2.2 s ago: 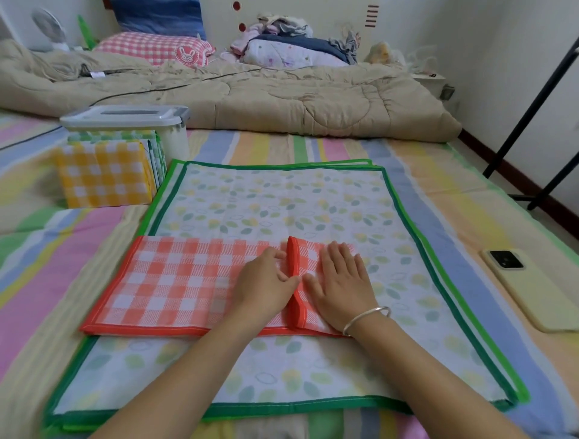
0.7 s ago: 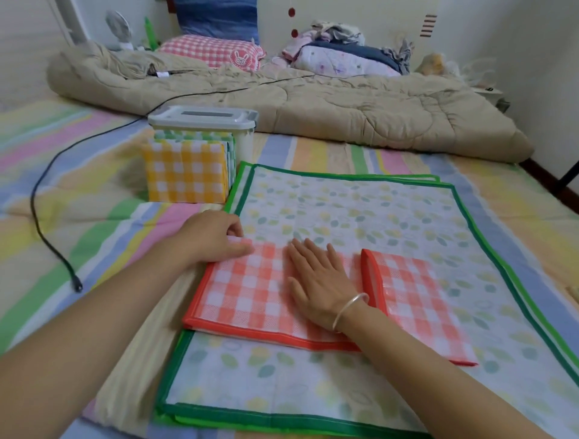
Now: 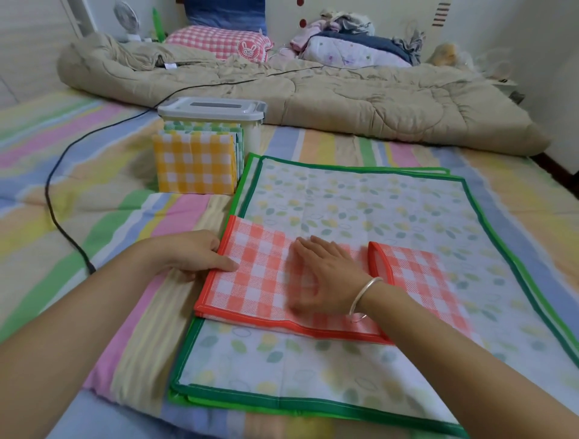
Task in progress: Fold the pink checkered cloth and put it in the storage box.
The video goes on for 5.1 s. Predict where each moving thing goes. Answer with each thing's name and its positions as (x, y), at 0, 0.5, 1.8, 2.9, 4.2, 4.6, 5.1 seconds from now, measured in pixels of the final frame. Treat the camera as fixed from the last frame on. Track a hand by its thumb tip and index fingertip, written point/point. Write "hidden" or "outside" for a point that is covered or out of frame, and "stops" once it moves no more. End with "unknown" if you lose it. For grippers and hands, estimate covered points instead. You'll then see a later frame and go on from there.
pink checkered cloth: (330, 284) (349, 291) (367, 295) (374, 294) (345, 277) (332, 284) (330, 285)
left hand: (237, 263)/(223, 268) (272, 238)/(265, 252) (368, 330)/(356, 261) (402, 326)/(379, 253) (339, 255)/(360, 265) (308, 234)/(305, 225) (308, 238)/(317, 208)
right hand: (287, 300)/(293, 236) (283, 329)/(289, 239) (365, 266)/(365, 240) (383, 293)/(376, 250) (368, 326)/(345, 264) (336, 333)/(320, 299) (330, 341)/(306, 316)

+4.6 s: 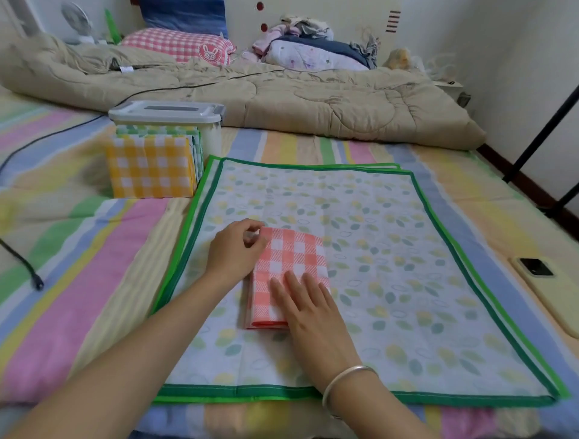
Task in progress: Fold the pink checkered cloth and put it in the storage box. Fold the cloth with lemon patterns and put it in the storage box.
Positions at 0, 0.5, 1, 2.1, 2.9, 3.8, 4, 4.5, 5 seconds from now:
pink checkered cloth: (289, 276) (287, 277) (290, 285) (143, 181) (158, 176) (141, 171) stops
left hand: (266, 231)/(264, 223) (267, 235)/(274, 206) (288, 264)/(288, 229) (96, 183)/(92, 177) (132, 197)/(114, 163) (159, 205)/(151, 174) (243, 257)/(253, 256) (313, 403)/(316, 332) (313, 380)/(318, 341)
right hand: (294, 322)/(279, 292) (288, 330)/(267, 309) (315, 287)/(335, 304) (187, 176)/(194, 166) (196, 179)/(196, 168) (206, 207)/(206, 191) (265, 251)/(261, 249) (349, 399)/(332, 345) (361, 353)/(360, 364)

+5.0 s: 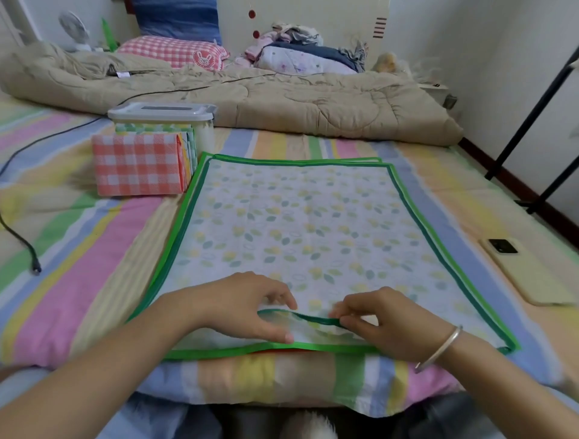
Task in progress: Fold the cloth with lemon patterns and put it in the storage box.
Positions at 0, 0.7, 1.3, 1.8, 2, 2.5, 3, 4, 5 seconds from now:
lemon-patterned cloth with dark green trim: (308, 240) (316, 242) (311, 240) (312, 238) (313, 238) (310, 234) (309, 234) (314, 239) (307, 227)
left hand: (294, 337)/(299, 308) (270, 233)/(260, 230) (279, 252)/(282, 229) (279, 255)/(280, 228) (282, 257)/(279, 236) (280, 264)/(277, 235) (245, 258)/(231, 224) (312, 257)/(312, 255) (311, 261)/(312, 251)
right hand: (337, 316)/(336, 326) (329, 212)/(330, 219) (322, 218)/(322, 223) (326, 224)/(324, 225) (325, 226)/(324, 226) (325, 267)/(324, 241) (371, 255)/(375, 232) (384, 240)/(385, 232) (334, 165)/(333, 162)

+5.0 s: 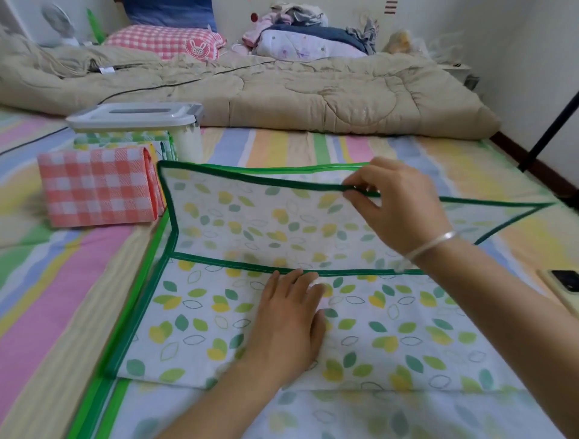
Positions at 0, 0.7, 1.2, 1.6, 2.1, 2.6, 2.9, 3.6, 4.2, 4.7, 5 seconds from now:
lemon-patterned cloth with dark green trim: (312, 279) (331, 322) (329, 330) (330, 330) (328, 332) (318, 327) (309, 328) (318, 338) (314, 333) (320, 338) (320, 334)
left hand: (319, 310)/(320, 292) (301, 368)/(298, 346) (293, 390)/(295, 371) (298, 388)/(285, 380) (330, 341)/(324, 276) (327, 339)/(320, 280) (326, 337)/(320, 279) (327, 340)/(320, 280) (325, 338)/(319, 281) (326, 341)/(320, 280) (331, 341)/(323, 280)
right hand: (348, 186)/(347, 182) (347, 359)/(344, 356) (352, 385)/(348, 375) (349, 384)/(347, 385) (350, 404)/(336, 391) (371, 301)/(391, 272) (413, 304)/(448, 278) (523, 354)/(533, 363) (510, 384)/(536, 370) (395, 302)/(405, 265) (425, 292)/(459, 273)

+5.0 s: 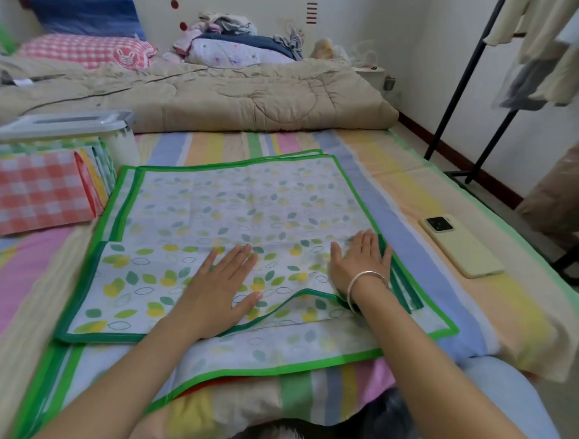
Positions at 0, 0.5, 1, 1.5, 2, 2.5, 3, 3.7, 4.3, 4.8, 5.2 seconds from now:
lemon-patterned cloth with dark green trim: (246, 282) (253, 280) (246, 283) (246, 283) (249, 281) (248, 281) (218, 281) (205, 287) (203, 288) (203, 288) (199, 292)
left hand: (258, 289)/(254, 248) (223, 268)/(208, 235) (183, 268)/(154, 224) (308, 264)/(280, 263) (333, 290)/(324, 253) (340, 309)/(324, 245) (294, 253)/(297, 250) (269, 285)/(260, 265) (200, 260)/(205, 245) (161, 287)/(167, 248) (98, 275)/(98, 255)
right hand: (334, 245)/(360, 229) (276, 259)/(292, 233) (271, 259)/(289, 232) (356, 232)/(351, 220) (348, 237)/(372, 232) (369, 243)/(373, 237) (289, 230)/(299, 211) (280, 244)/(278, 226) (266, 264)/(273, 232) (195, 270)/(194, 238) (165, 306)/(174, 251)

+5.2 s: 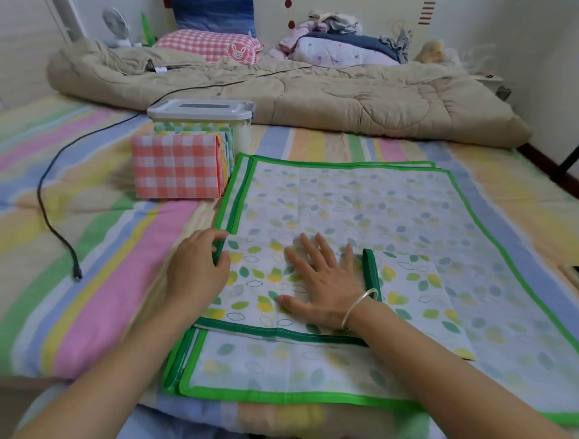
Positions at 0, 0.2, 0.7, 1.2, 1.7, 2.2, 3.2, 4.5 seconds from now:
lemon-patterned cloth with dark green trim: (326, 292) (325, 292) (327, 293) (332, 294) (358, 298) (365, 298) (371, 299) (347, 286)
left hand: (222, 250)/(223, 232) (231, 249)/(209, 229) (245, 246)/(229, 235) (223, 279)/(205, 291) (331, 251)/(309, 265) (362, 284)/(349, 301) (365, 309)/(351, 262) (348, 293)/(334, 270)
right hand: (279, 295)/(286, 243) (277, 296)/(281, 246) (274, 326)/(283, 248) (275, 328)/(284, 246) (340, 227)/(327, 209) (348, 257)/(358, 248) (380, 292)/(376, 250) (359, 324)/(343, 264)

